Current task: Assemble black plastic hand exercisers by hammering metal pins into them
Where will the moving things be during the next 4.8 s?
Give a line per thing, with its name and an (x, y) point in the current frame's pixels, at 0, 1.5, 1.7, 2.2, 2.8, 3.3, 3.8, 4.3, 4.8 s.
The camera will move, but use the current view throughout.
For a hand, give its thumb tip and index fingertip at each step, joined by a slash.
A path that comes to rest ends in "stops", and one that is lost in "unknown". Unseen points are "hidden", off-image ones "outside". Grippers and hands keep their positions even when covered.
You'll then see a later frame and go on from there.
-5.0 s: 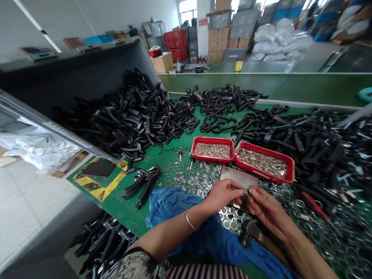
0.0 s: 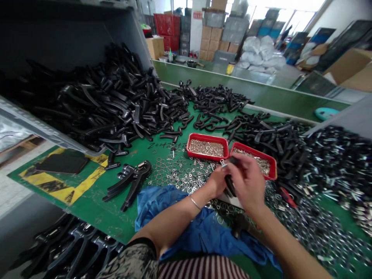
wooden-handled claw hammer: (255, 233) (255, 233) (255, 233) (255, 233) (255, 233) (267, 243) (279, 243) (282, 219) (280, 214)
metal spring with black adjusting screw: (224, 164) (233, 170) (233, 170) (238, 178) (244, 187) (244, 191) stops
curved black plastic lever handle: (230, 184) (237, 184) (239, 183) (239, 189) (228, 196) (225, 186) (225, 186) (231, 190) (234, 191)
left hand: (230, 166)/(237, 174) (241, 174)/(238, 176) (240, 172)/(239, 175) (246, 179)/(244, 180) (246, 190)/(240, 185) (240, 156)/(238, 157) (240, 155)/(239, 156) (237, 183)/(235, 184) (245, 203)/(245, 177)
right hand: (227, 164)/(229, 153) (242, 184)/(233, 198) (239, 185)/(237, 187) (245, 189)/(239, 200) (255, 211)/(250, 215) (266, 244)/(261, 234) (273, 243)/(271, 237) (278, 216)/(274, 218) (274, 210)/(268, 205)

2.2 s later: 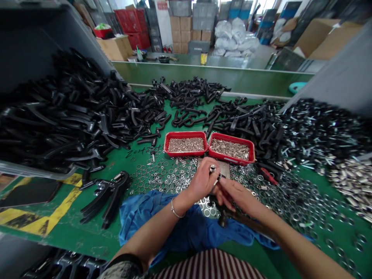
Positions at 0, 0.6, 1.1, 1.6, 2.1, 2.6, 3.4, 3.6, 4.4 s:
wooden-handled claw hammer: (246, 223) (246, 223) (256, 225) (267, 224) (268, 199) (267, 193) (293, 208) stops
metal spring with black adjusting screw: (214, 170) (226, 177) (226, 180) (226, 180) (226, 180) (226, 180) (225, 181) (228, 178) (241, 176)
curved black plastic lever handle: (218, 180) (213, 188) (209, 179) (209, 179) (215, 182) (217, 182) (210, 180) (212, 178) (225, 182)
left hand: (219, 169)/(218, 171) (228, 179)/(222, 175) (220, 146)/(219, 148) (220, 145)/(220, 146) (218, 174)/(216, 175) (227, 192)/(224, 167) (194, 155)/(194, 142) unknown
right hand: (220, 180)/(218, 191) (234, 199)/(232, 203) (251, 227)/(247, 218) (256, 225)/(255, 219) (257, 198)/(255, 200) (252, 193)/(248, 190) (226, 184)/(223, 180) (228, 182)/(226, 177) (241, 175)/(236, 173)

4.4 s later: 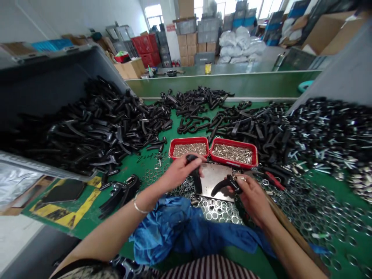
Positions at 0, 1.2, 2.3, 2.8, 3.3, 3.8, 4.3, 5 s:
metal spring with black adjusting screw: (239, 179) (225, 173) hidden hidden hidden hidden hidden hidden
curved black plastic lever handle: (224, 184) (230, 201) (224, 216) (221, 183) (221, 183) (221, 183) (222, 184) (221, 187)
hooked black plastic handle: (196, 174) (221, 196) (226, 188) (213, 188) (214, 186) (214, 186) (214, 189) (215, 177)
left hand: (201, 160)/(202, 158) (221, 170)/(223, 179) (224, 199)/(222, 188) (219, 161)/(214, 164) (220, 148)/(220, 150) (217, 159)/(217, 158) (217, 174)/(214, 174) (219, 187)/(219, 180)
right hand: (238, 178)/(235, 175) (226, 176)/(230, 180) (224, 191)/(222, 193) (235, 153)/(236, 155) (230, 148)/(230, 149) (231, 147)/(227, 147) (228, 167)/(229, 168) (223, 169)/(225, 172)

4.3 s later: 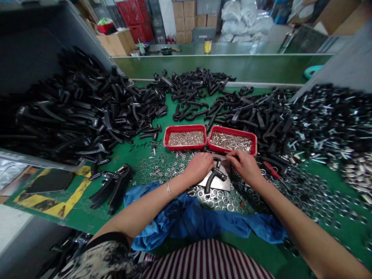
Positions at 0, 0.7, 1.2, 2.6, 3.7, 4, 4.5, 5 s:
wooden-handled claw hammer: hidden hidden hidden (263, 197) (236, 196) stops
red-handled screwdriver: (272, 170) (272, 170) (272, 170) (272, 170) (226, 156) (229, 157) (222, 157) (218, 146)
hooked black plastic handle: (210, 179) (213, 167) (213, 167) (211, 168) (206, 169) stops
left hand: (215, 164)/(211, 164) (216, 177)/(216, 170) (216, 177)/(215, 167) (212, 176)/(211, 157) (211, 176)/(203, 166) stops
right hand: (227, 157)/(227, 159) (221, 159)/(223, 162) (224, 164)/(225, 162) (253, 177)/(252, 182) (219, 157)/(220, 155) (223, 157)/(222, 159) (216, 159)/(217, 159) (216, 144)/(215, 154)

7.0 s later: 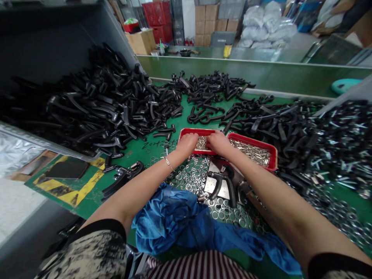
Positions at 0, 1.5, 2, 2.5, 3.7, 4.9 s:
wooden-handled claw hammer: (261, 211) hidden (280, 199) (298, 216) (269, 204) (277, 180)
curved black plastic lever handle: (231, 191) (233, 192) (242, 196) (242, 196) (234, 191) (234, 192)
hooked black plastic handle: (218, 184) (220, 184) (227, 188) (227, 188) (219, 184) (226, 177)
left hand: (194, 139)/(196, 140) (221, 175)/(223, 175) unknown
right hand: (208, 144)/(209, 143) (228, 178)/(226, 177) (259, 196)/(261, 194) (280, 213)/(280, 210) (263, 194)/(255, 205) (264, 180)/(262, 187)

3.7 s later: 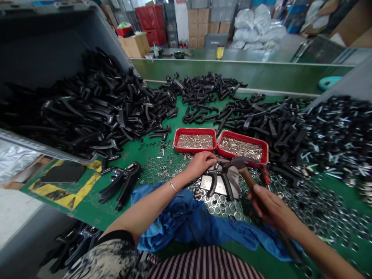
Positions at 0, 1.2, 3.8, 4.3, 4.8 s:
wooden-handled claw hammer: (256, 193) (260, 170) outside stops
curved black plastic lever handle: (227, 185) (227, 186) (110, 201) (171, 168) (163, 162)
hooked black plastic handle: (213, 180) (219, 172) (106, 211) (167, 170) (161, 166)
adjusting screw with black knob: hidden hidden hidden (280, 177) (228, 185)
left hand: (216, 161)/(218, 161) (220, 178)/(221, 175) (131, 158)/(133, 158) (167, 164)/(172, 164) (162, 163)/(166, 161)
right hand: (254, 186)/(247, 198) (253, 173)/(252, 180) unknown

